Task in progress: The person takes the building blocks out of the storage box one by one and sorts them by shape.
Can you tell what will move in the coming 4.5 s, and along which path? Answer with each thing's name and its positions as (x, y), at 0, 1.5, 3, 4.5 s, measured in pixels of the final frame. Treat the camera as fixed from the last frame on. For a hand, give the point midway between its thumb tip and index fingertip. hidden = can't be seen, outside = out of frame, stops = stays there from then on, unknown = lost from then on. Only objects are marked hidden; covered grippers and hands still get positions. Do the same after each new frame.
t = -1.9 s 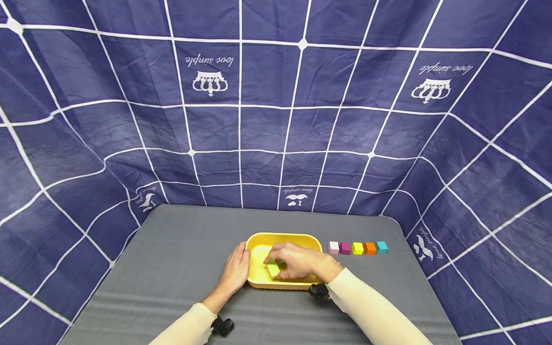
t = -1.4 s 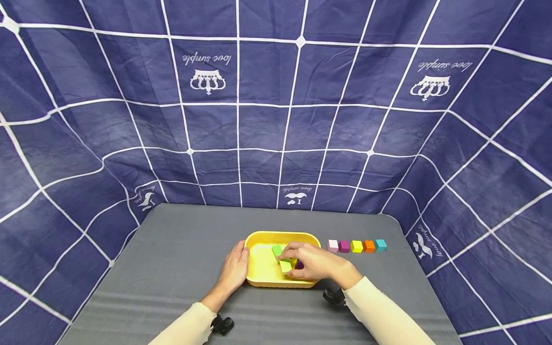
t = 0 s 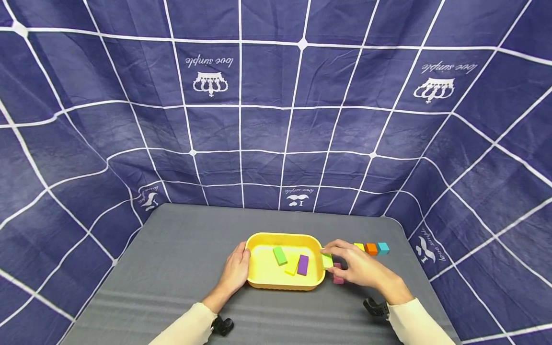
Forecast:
lime rectangular block: (327, 261) (348, 275) stops
right hand: (323, 266) (347, 278) (341, 270) (281, 260)

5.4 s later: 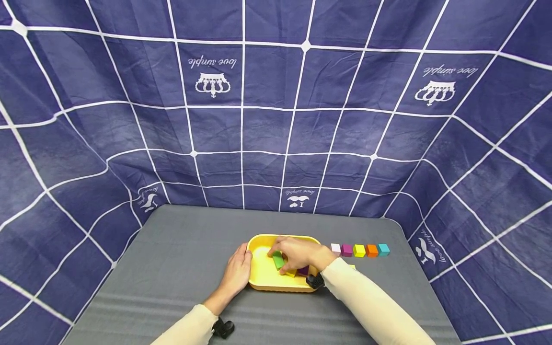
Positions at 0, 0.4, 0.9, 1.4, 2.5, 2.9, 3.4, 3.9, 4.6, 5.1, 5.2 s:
green rectangular block: (279, 260) (276, 263) (277, 262) (283, 259) (303, 257) (311, 256) (322, 257) (333, 257) (351, 262) (362, 268) (364, 268)
right hand: (271, 269) (269, 270) (270, 268) (276, 264) (299, 261) (306, 261) (318, 261) (329, 260) (349, 265) (360, 272) (361, 273)

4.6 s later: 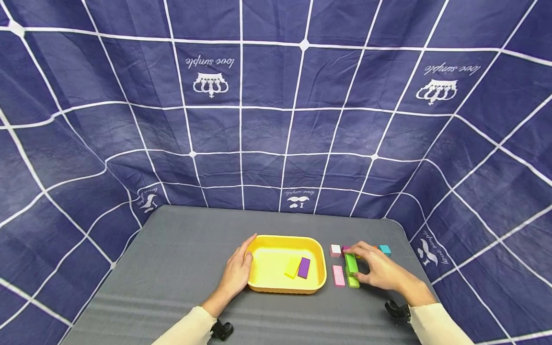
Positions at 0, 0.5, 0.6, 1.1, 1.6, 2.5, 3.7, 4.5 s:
green rectangular block: (351, 264) (362, 269) (364, 270) (365, 275) stops
right hand: (349, 267) (360, 273) (362, 275) (363, 280) (362, 281) (347, 266) (300, 266) (284, 277)

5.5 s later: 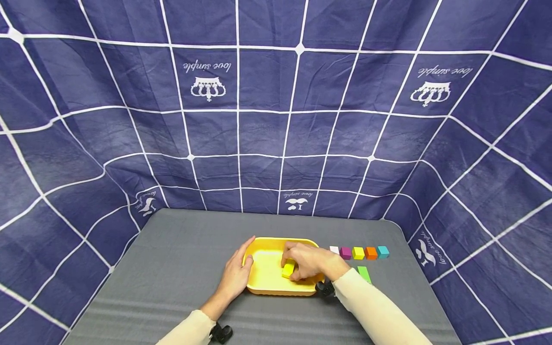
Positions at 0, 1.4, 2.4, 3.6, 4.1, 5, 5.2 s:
yellow rectangular block: (288, 270) (298, 266) (328, 262) (355, 268) (366, 271) (377, 274) (378, 275)
right hand: (283, 277) (295, 270) (325, 266) (355, 273) (366, 276) (377, 281) (377, 282)

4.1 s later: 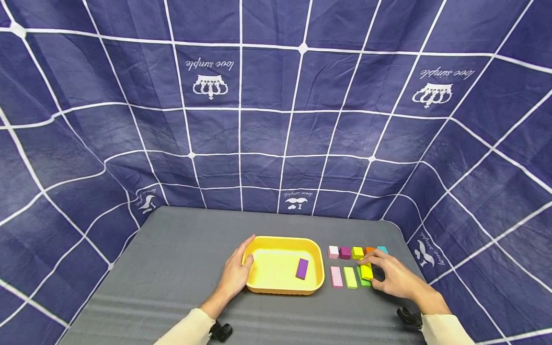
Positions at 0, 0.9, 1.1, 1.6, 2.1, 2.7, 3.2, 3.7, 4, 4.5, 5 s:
yellow rectangular block: (367, 271) (377, 274) stops
right hand: (366, 276) (377, 280) (377, 281) (377, 283) (375, 278) (356, 272) (332, 267) (308, 266) (297, 270) (291, 278) (286, 279)

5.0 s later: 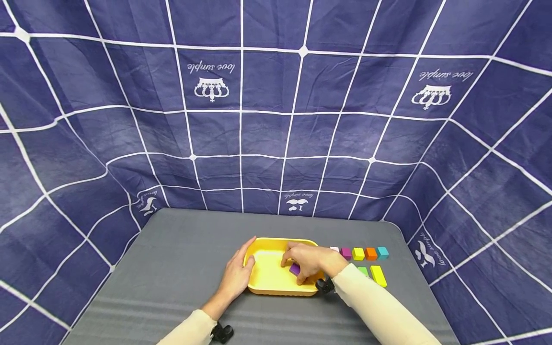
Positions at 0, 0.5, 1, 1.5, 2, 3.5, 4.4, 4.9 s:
purple rectangular block: (295, 270) (297, 271) (297, 271) (297, 272) (295, 270) (310, 260) (337, 258) (352, 262)
right hand: (288, 280) (293, 279) (291, 279) (291, 278) (289, 277) (305, 266) (332, 262) (349, 266)

